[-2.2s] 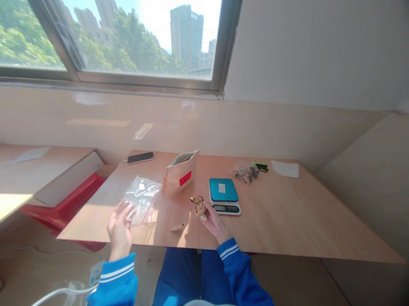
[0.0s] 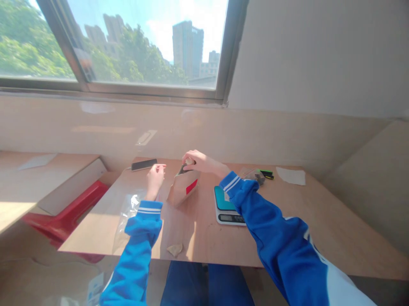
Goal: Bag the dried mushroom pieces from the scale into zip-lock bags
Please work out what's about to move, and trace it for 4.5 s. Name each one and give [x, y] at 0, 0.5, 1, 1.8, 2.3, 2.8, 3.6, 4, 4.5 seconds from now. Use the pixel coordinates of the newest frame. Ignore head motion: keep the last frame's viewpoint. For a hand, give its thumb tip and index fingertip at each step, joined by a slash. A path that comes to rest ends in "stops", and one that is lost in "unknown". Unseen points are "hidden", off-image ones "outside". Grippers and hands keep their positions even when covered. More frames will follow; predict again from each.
clear zip-lock bag with red seal: [256, 178] [256, 178] [256, 178] [256, 178] [256, 179] [223, 219] [201, 229] [215, 227] [209, 231]
handful of dried mushroom pieces: hidden hidden hidden hidden hidden hidden hidden [215, 220] [206, 227]
handful of dried mushroom pieces: hidden hidden hidden hidden hidden hidden hidden [217, 236] [208, 241]
left hand: [162, 166]/[166, 166] [162, 166]/[160, 163] [164, 165]/[162, 163] [177, 166]/[179, 162] [190, 204]/[194, 205] [211, 219]/[215, 218] [209, 235]/[206, 247] [197, 231]/[195, 244] [192, 228]/[201, 217]
right hand: [184, 168]/[183, 164] [182, 192]/[173, 184] [172, 260]/[167, 261] [200, 159]/[193, 156] [251, 182]/[253, 180] [228, 222]/[221, 211] [204, 228]/[201, 232] [232, 211]/[234, 218] [222, 214]/[224, 210]

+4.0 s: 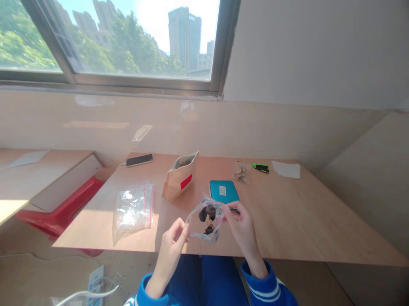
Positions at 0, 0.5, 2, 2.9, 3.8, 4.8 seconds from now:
clear zip-lock bag with red seal: [206, 220] [200, 224] [186, 223] [181, 218] [180, 217] [189, 218]
handful of dried mushroom pieces: [207, 213] [198, 221] [193, 221] [188, 143] hidden hidden
handful of dried mushroom pieces: [209, 229] [200, 234] [184, 235] [180, 223] [180, 221] [188, 221]
left hand: [189, 224]/[187, 237] [184, 222]/[195, 211] [173, 218]/[176, 214] [171, 220]/[180, 208] [169, 219]/[179, 210] [182, 220]/[177, 205]
right hand: [224, 204]/[226, 211] [214, 208]/[217, 203] [191, 217]/[194, 209] [186, 143]/[190, 136] [191, 165]/[178, 155] [195, 214]/[187, 208]

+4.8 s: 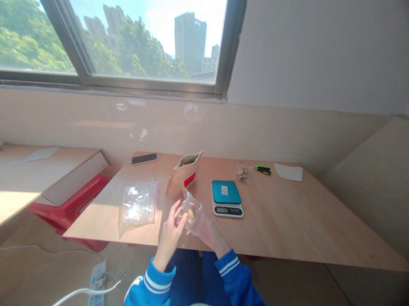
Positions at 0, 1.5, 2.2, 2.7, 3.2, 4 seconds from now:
clear zip-lock bag with red seal: [192, 213] [179, 212] [139, 200] stops
clear zip-lock bag with red seal: [243, 173] [243, 173] [243, 173] [243, 173] [243, 171] [244, 193]
handful of dried mushroom pieces: [191, 217] [198, 216] [196, 145] hidden hidden hidden
handful of dried mushroom pieces: [243, 173] [243, 173] [243, 173] [243, 173] [243, 181] [243, 193]
left hand: [185, 215]/[180, 202] [169, 212]/[166, 201] [124, 205]/[122, 195] [135, 209]/[131, 200] [148, 205]/[147, 202] [205, 217]/[210, 215]
right hand: [197, 210]/[190, 204] [196, 209]/[197, 208] [188, 146]/[193, 142] [186, 158]/[181, 161] [238, 174]/[235, 170] [259, 194]/[256, 194]

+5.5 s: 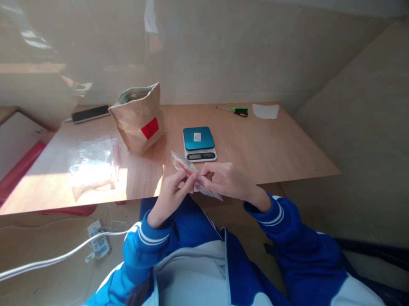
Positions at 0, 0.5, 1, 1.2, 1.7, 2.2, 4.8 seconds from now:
clear zip-lock bag with red seal: [194, 176] [194, 168] [182, 168] [178, 166] [172, 167] [161, 166] [104, 163]
handful of dried mushroom pieces: hidden [194, 172] [183, 174] [179, 172] [174, 170] [174, 167] [138, 59]
left hand: [195, 178]/[192, 188] [172, 172]/[181, 166] [172, 173]/[170, 162] [172, 167]/[169, 157] [160, 159]/[164, 158] [151, 162]/[159, 159] [103, 173]/[106, 163]
right hand: [205, 173]/[208, 178] [210, 150]/[211, 157] [186, 176]/[180, 159] [177, 171]/[174, 151] [177, 168]/[180, 159] [178, 164]/[183, 158] [148, 70]/[155, 60]

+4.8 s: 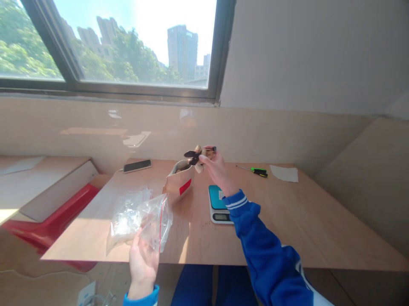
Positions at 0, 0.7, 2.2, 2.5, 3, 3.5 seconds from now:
clear zip-lock bag with red seal: [155, 222] [140, 224] [136, 218] stops
handful of dried mushroom pieces: [199, 156] hidden [181, 171] stops
left hand: [145, 228]/[147, 217] [130, 231]/[132, 219] [131, 234]/[127, 217] stops
right hand: [201, 157]/[205, 150] [176, 167]/[172, 170] [190, 169]/[183, 169] [192, 168]/[186, 161] [189, 159]/[180, 155] [188, 157]/[182, 161]

